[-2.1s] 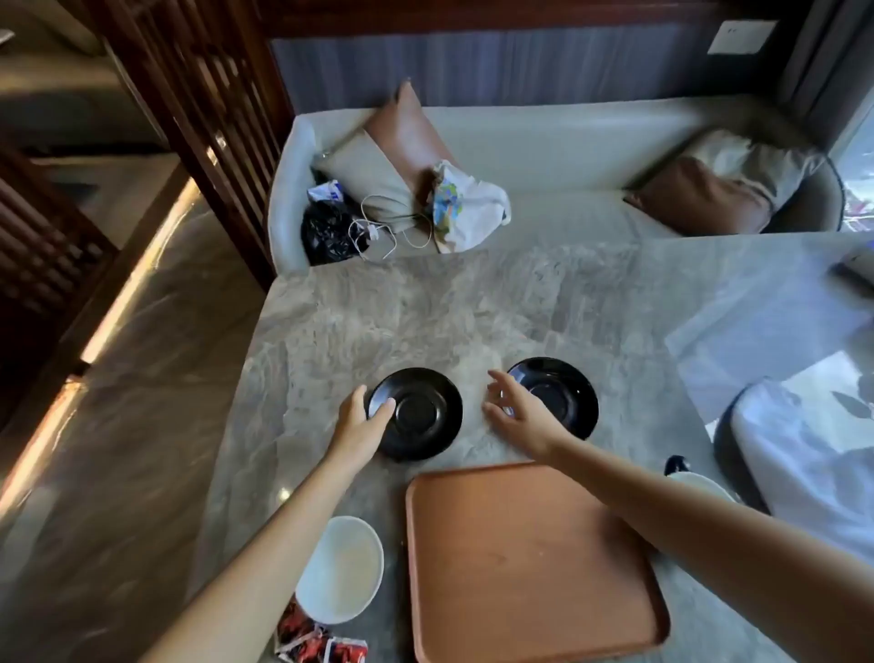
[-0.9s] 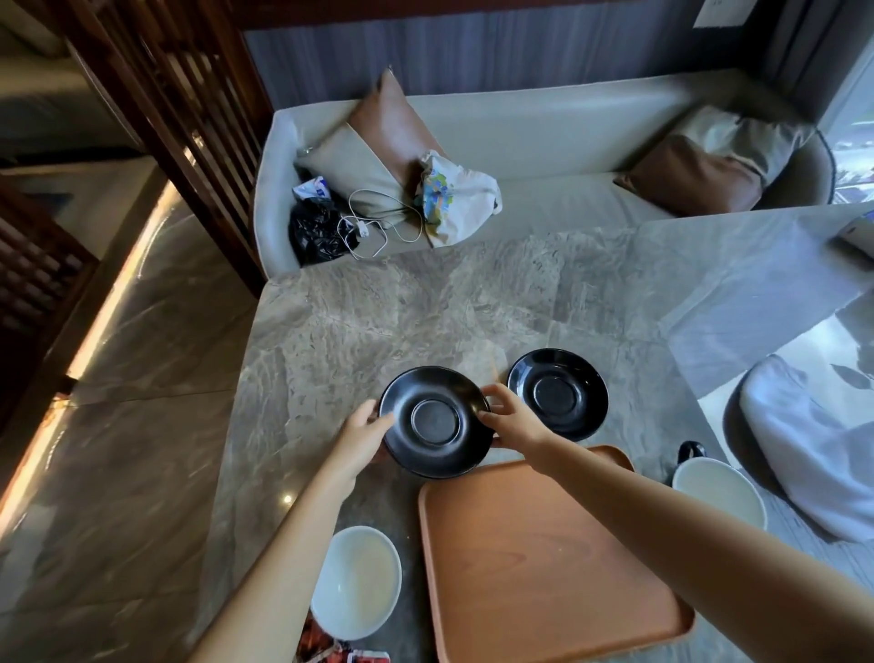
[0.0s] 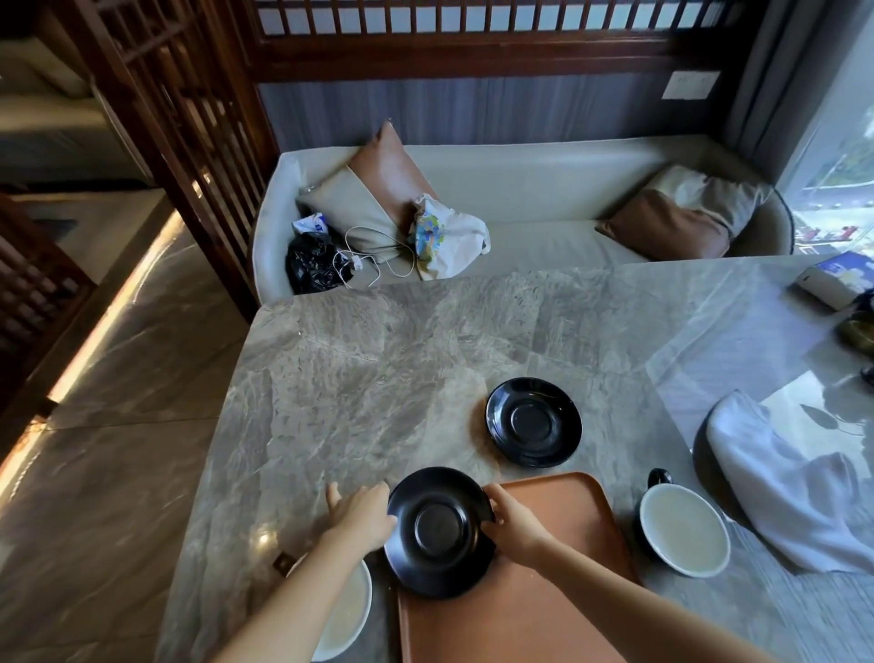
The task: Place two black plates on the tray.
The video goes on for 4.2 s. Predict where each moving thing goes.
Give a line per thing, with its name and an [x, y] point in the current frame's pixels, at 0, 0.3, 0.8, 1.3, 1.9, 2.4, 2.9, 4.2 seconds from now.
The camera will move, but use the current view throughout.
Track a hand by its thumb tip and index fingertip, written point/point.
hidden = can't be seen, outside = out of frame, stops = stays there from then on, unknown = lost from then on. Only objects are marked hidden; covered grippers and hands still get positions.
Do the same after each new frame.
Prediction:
black saucer plate: [438, 530] [442, 536] [440, 542] [447, 549] stops
black saucer plate: [533, 421] [533, 421] [533, 421] [533, 421] [533, 421] [530, 422] [541, 424] [571, 526]
left hand: [388, 508]/[382, 501] [388, 514]/[385, 508] [391, 517]/[388, 504] [382, 524]/[397, 501] [467, 468]/[449, 444] [512, 427]/[479, 418] [517, 436]/[498, 420] [569, 539]/[510, 524]
right hand: [488, 523]/[477, 501] [488, 528]/[474, 498] [488, 534]/[494, 523] [496, 541]/[494, 523] [558, 444]/[551, 429] [572, 411]/[568, 395] [573, 409]/[571, 402] [581, 477]/[581, 465]

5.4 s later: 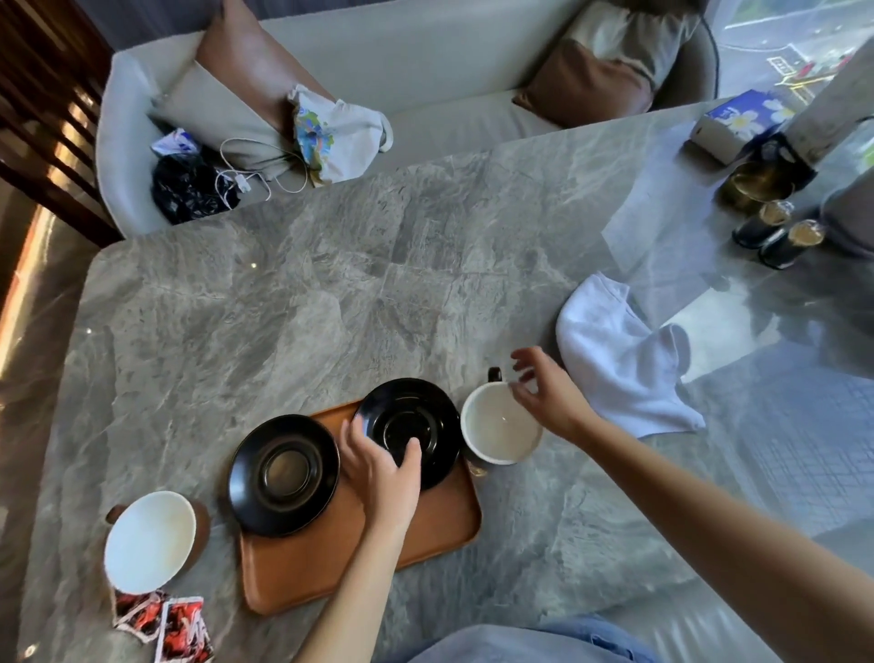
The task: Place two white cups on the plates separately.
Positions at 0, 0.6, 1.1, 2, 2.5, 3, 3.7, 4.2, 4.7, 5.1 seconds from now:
white cup with black exterior: [500, 422] [507, 433] [446, 425] [405, 427] [403, 429] [399, 429] [402, 427] [406, 427] stops
left hand: [412, 440]/[358, 419] [468, 444]/[460, 426] [422, 435]/[424, 428] [386, 439]/[390, 429] [385, 447]/[388, 436] [388, 449]/[386, 440] [395, 450]/[387, 441] [398, 448]/[390, 439] [397, 448]/[387, 439] [388, 449]/[369, 435]
right hand: [509, 384]/[513, 359] [535, 433]/[520, 408] [480, 425]/[466, 407] [440, 426]/[426, 397] [430, 423]/[423, 399] [417, 407]/[417, 404] [414, 401]/[415, 400] [424, 405]/[421, 405] [425, 406]/[423, 407] [416, 399]/[427, 402]

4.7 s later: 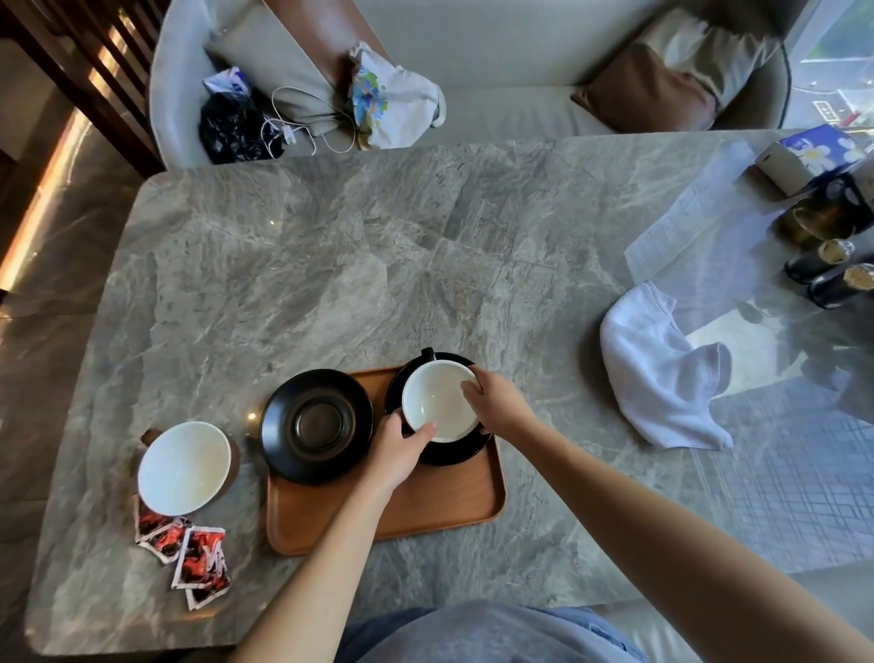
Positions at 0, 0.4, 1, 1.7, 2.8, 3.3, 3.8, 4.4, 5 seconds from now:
white cup with brown exterior: [187, 468] [187, 468] [187, 468] [187, 468] [308, 417] [308, 414] [313, 416] stops
left hand: [435, 419]/[422, 409] [427, 417]/[405, 402] [315, 433]/[258, 379] [190, 488]/[139, 454] [283, 425]/[284, 406] [283, 421]/[291, 411] [288, 421]/[300, 414] stops
right hand: [465, 383]/[460, 384] [459, 374]/[466, 380] [351, 395]/[353, 350] [205, 463]/[187, 410] [341, 420]/[331, 387] [339, 417]/[333, 383] [341, 421]/[342, 393] stops

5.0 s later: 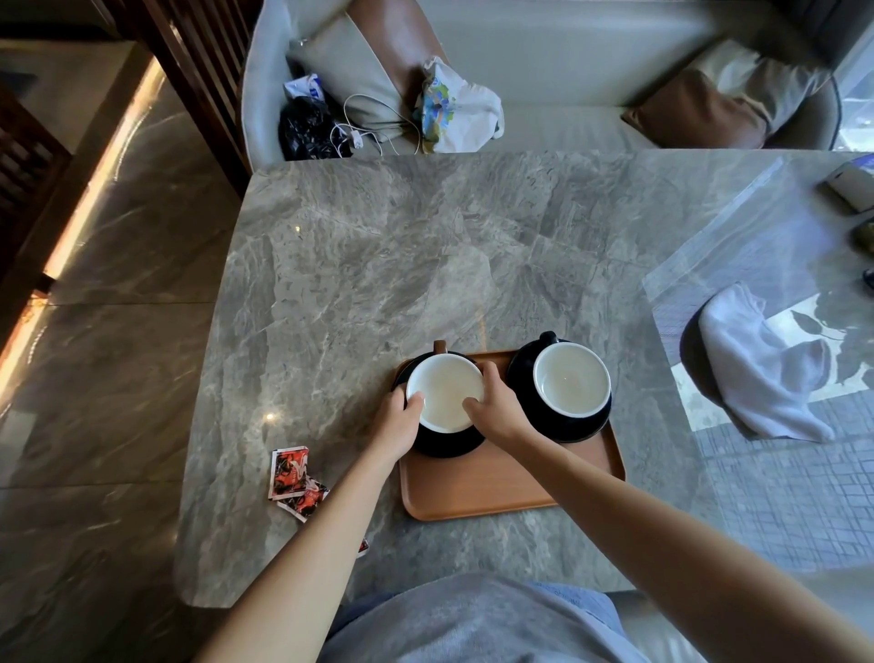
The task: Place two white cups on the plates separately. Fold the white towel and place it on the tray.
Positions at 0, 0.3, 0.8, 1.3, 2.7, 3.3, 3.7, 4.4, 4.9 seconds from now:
white towel: [761, 365] [761, 365] [761, 365] [761, 365] [761, 365] [761, 365] [761, 365] [758, 371] [779, 421]
left hand: [419, 391]/[422, 389] [419, 391]/[424, 389] [418, 388]/[423, 378] [418, 389]/[420, 378] [450, 366]/[425, 321] [684, 370]/[656, 316] [801, 393]/[787, 340] [754, 401]/[780, 375] [758, 388]/[735, 387]
right hand: [467, 400]/[471, 375] [470, 408]/[476, 382] [469, 402]/[471, 378] [468, 401]/[469, 373] [469, 402]/[472, 349] [687, 403]/[692, 346] [787, 399]/[794, 352] [761, 402]/[738, 398] [804, 425]/[796, 422]

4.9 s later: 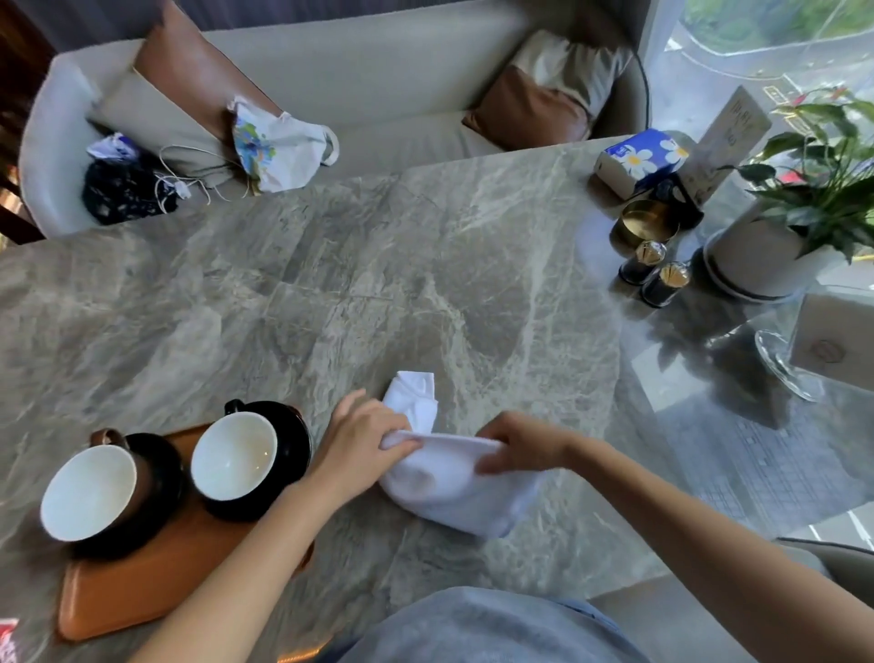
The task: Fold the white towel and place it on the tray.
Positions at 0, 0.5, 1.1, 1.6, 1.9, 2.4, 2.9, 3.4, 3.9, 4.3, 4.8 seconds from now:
white towel: [451, 468] [410, 255] [469, 458] [471, 443] [472, 435] [471, 437] [465, 436] [467, 439] [439, 430] [432, 423] [431, 422]
left hand: [417, 437]/[400, 438] [299, 205]/[292, 202] [370, 533]/[351, 534] [364, 417]/[370, 422] [370, 403]/[373, 412] [438, 450]/[432, 404] [427, 469]/[410, 424] [360, 471]/[388, 448] [419, 390]/[426, 356] [424, 514]/[430, 514] [425, 554]/[425, 538]
right hand: [475, 468]/[480, 462] [548, 174]/[538, 177] [562, 444]/[563, 459] [568, 393]/[557, 400] [565, 385]/[551, 386] [469, 444]/[464, 399] [507, 431]/[508, 389] [529, 399]/[525, 391] [494, 466]/[501, 465] [510, 524]/[497, 503] [501, 501]/[495, 491]

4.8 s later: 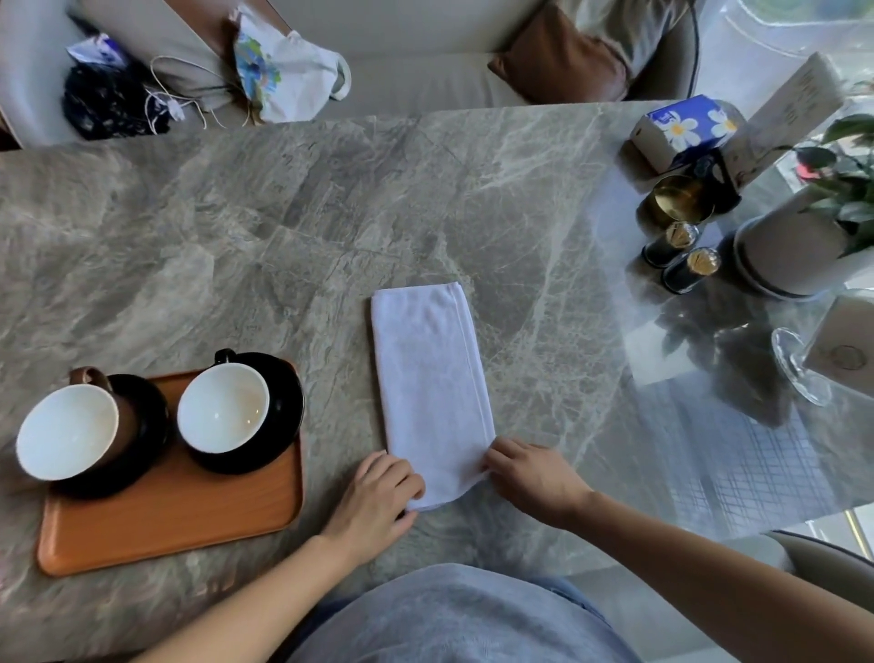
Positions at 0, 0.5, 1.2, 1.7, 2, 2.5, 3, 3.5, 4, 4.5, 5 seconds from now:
white towel: [432, 391] [432, 381] [447, 442] [447, 441] [447, 438] stops
left hand: [415, 521]/[415, 505] [403, 472]/[410, 469] [408, 451]/[396, 469] [399, 401]/[404, 403] [398, 393]/[400, 394] [397, 388]/[395, 393] [445, 469]/[444, 407] [426, 476]/[426, 402] [421, 459]/[421, 399] [400, 520]/[409, 488] [397, 497]/[409, 470]
right hand: [496, 476]/[489, 465] [496, 454]/[486, 444] [498, 448]/[494, 455] [490, 389]/[482, 392] [493, 390]/[490, 383] [490, 384]/[496, 384] [439, 497]/[445, 406] [469, 482]/[461, 390] [480, 488]/[470, 392] [496, 513]/[490, 483] [493, 468]/[489, 453]

